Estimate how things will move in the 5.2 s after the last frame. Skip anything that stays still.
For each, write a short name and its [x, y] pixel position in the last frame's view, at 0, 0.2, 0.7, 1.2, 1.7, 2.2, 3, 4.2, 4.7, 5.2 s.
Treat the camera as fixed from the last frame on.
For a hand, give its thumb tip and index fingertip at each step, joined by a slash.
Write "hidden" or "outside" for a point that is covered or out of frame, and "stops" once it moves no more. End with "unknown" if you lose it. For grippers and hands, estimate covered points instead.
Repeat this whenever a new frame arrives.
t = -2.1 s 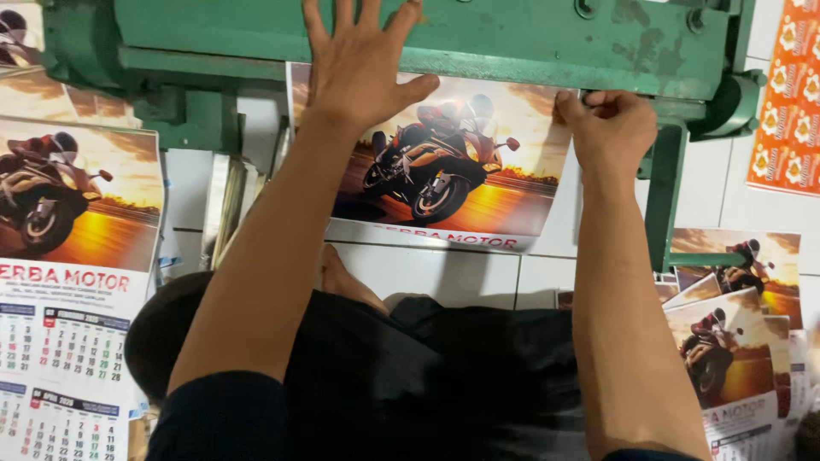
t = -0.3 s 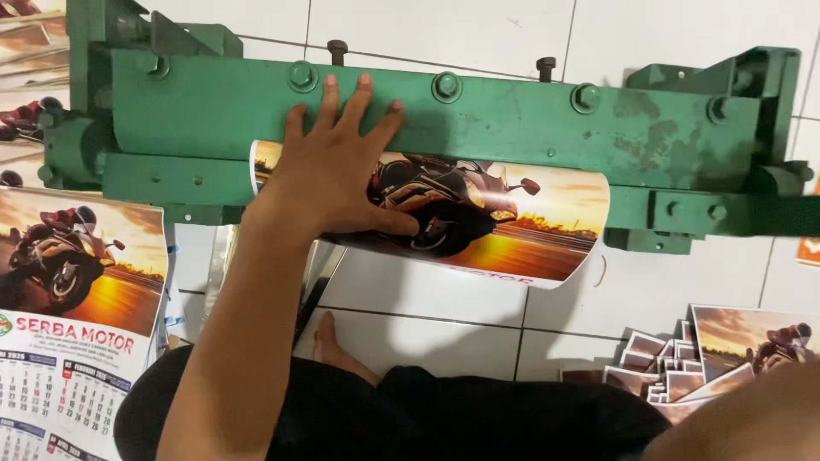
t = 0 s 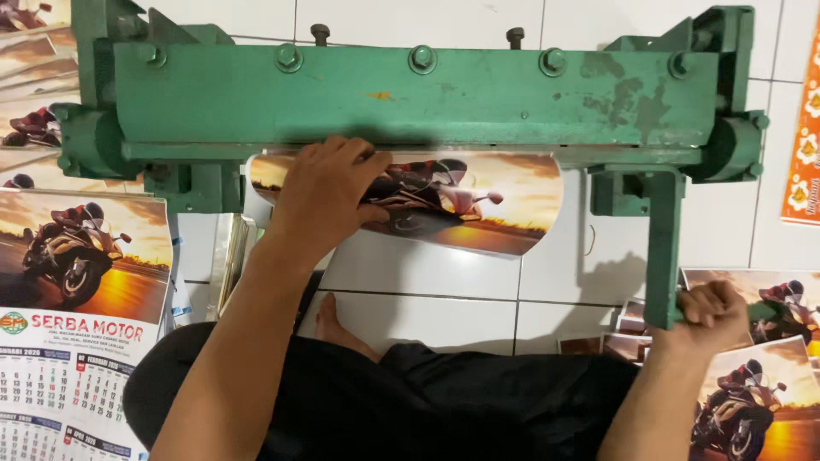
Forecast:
motorcycle wall calendar: [410, 202] [411, 197] [407, 184] [412, 189] [409, 189] [415, 195] [418, 201] [423, 186] [425, 183] [427, 194]
green press lever handle: [664, 288] [657, 285] [682, 287] [675, 294] [725, 301] [682, 299] [655, 283] [672, 292] [666, 286] [661, 281]
left hand: [382, 223]/[385, 166] [393, 225]/[389, 166] [434, 236]/[388, 157] [434, 244]/[388, 161] [438, 242]/[388, 158] [433, 243]/[393, 163] [433, 235]/[393, 167] [446, 232]/[391, 154] [449, 227]/[392, 155] [404, 197]/[396, 155]
right hand: [724, 291]/[729, 325] [710, 283]/[713, 309] [765, 305]/[758, 335] [744, 305]/[744, 340] outside [758, 306]/[759, 341] [730, 287]/[713, 299] [719, 294]/[727, 328] unknown

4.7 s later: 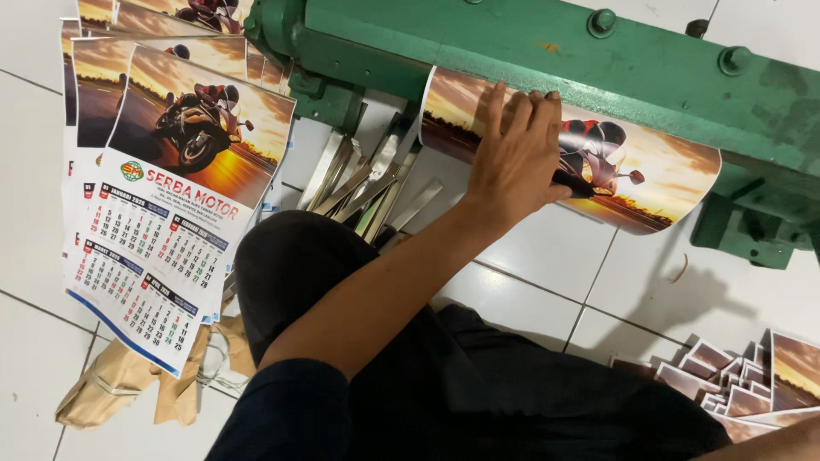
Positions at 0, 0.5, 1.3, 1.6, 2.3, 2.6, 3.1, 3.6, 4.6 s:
motorcycle wall calendar: [569, 151] [573, 162] [564, 219] [573, 303] outside outside [352, 341] outside [216, 120]
left hand: [572, 202]/[549, 113] [541, 159]/[558, 111] [556, 171]/[554, 155] [557, 241]/[532, 251] [440, 395]/[459, 342] [443, 380]/[459, 329] outside unknown

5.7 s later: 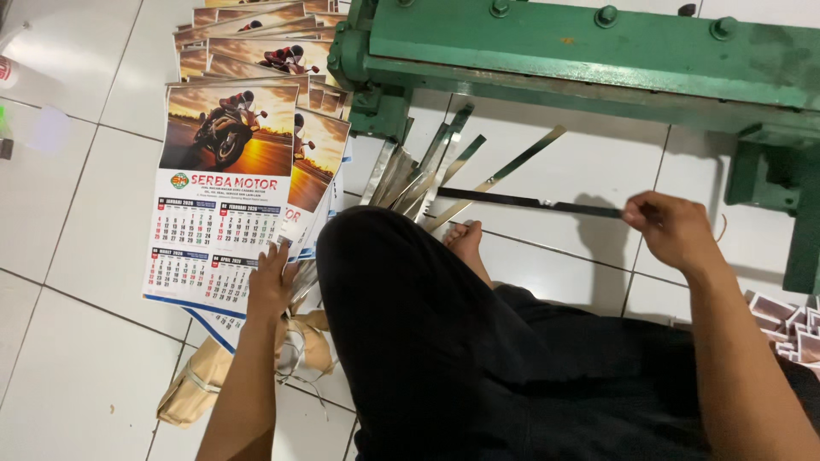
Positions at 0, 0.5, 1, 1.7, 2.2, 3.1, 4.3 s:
motorcycle wall calendar: [224, 199] [236, 179] [241, 180] [240, 188] [236, 181] stops
thin metal binding strip: [538, 204] [579, 329] [573, 349] [519, 270] [515, 251] [513, 157] [534, 151]
left hand: [296, 268]/[287, 245] [299, 265]/[301, 247] [247, 286]/[194, 287] [242, 291]/[217, 301] [404, 272]/[408, 214] [506, 184]/[510, 166] [565, 233]/[528, 159]
right hand: [629, 222]/[629, 222] [653, 415]/[655, 416] [640, 440]/[641, 439] [596, 326]/[598, 325] [624, 304]/[630, 308] [610, 187]/[620, 178] outside

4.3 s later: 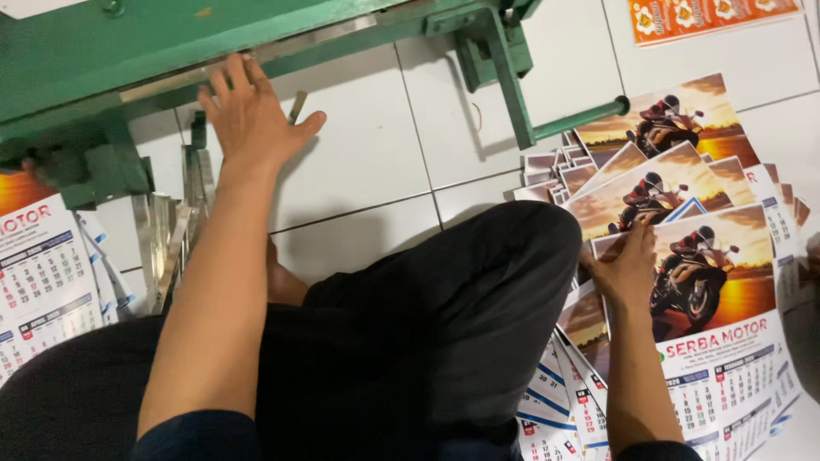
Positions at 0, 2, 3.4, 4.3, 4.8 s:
motorcycle wall calendar: [705, 327] outside [246, 131] stops
thin metal binding strip: [250, 58] hidden [232, 55] hidden hidden
left hand: [326, 123]/[249, 68] outside [132, 133]/[104, 117] [133, 118]/[121, 106] [137, 119]/[119, 106]
right hand: [582, 256]/[640, 230] outside [368, 67]/[381, 46] [366, 55]/[369, 40] [362, 51]/[372, 25]

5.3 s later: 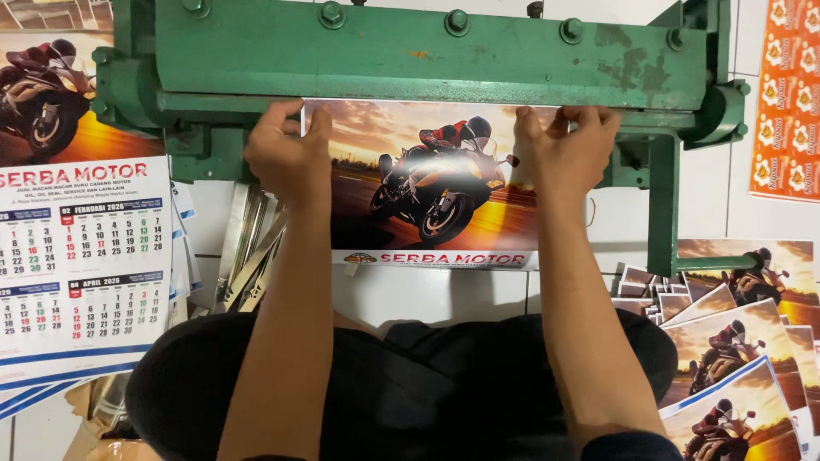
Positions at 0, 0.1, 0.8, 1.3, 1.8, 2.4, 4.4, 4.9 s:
motorcycle wall calendar: [429, 186] [426, 186] [438, 187] [444, 189] [436, 190] [431, 187] [427, 138] [426, 152]
green press lever handle: [664, 246] [664, 246] [664, 246] [664, 246] [664, 246] [664, 246] hidden [643, 242]
left hand: [321, 121]/[301, 112] [321, 119]/[303, 115] [383, 110]/[336, 81] [454, 116]/[454, 55] [456, 116]/[452, 56] [453, 113]/[445, 55] [465, 155]/[444, 79] [452, 193]/[452, 127]
right hand: [528, 122]/[561, 126] [527, 120]/[560, 129] [498, 119]/[525, 115] [495, 116]/[527, 115] [534, 122]/[557, 130] [792, 309]/[735, 317] unknown

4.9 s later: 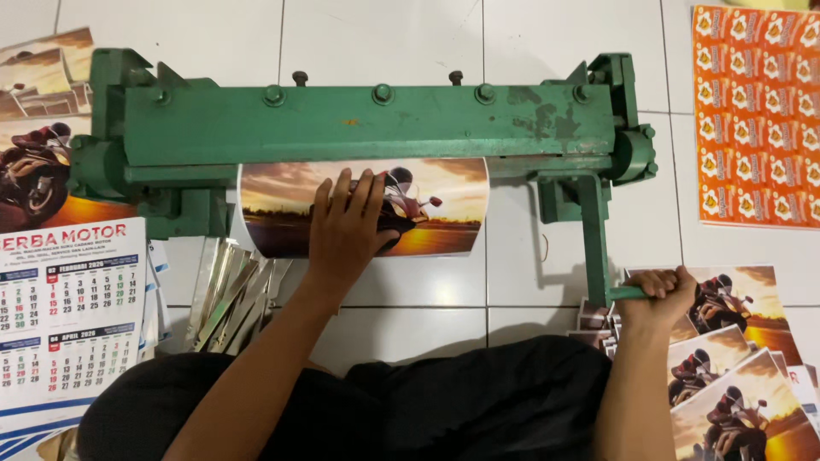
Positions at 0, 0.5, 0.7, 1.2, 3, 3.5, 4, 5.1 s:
motorcycle wall calendar: [364, 207] [361, 212] [363, 209] [365, 206] [376, 204] [377, 200] [379, 204] [388, 306]
green press lever handle: [598, 275] [605, 280] [622, 279] [642, 287] hidden hidden [614, 271] [617, 324]
left hand: [395, 242]/[381, 186] [403, 237]/[378, 183] [406, 241]/[378, 180] [411, 245]/[379, 178] [415, 235]/[386, 175] [416, 236]/[387, 173] [400, 237]/[390, 186] [392, 308]/[385, 327]
right hand: [678, 274]/[675, 292] [701, 282]/[693, 300] [717, 285]/[717, 298] [734, 290]/[729, 300] unknown

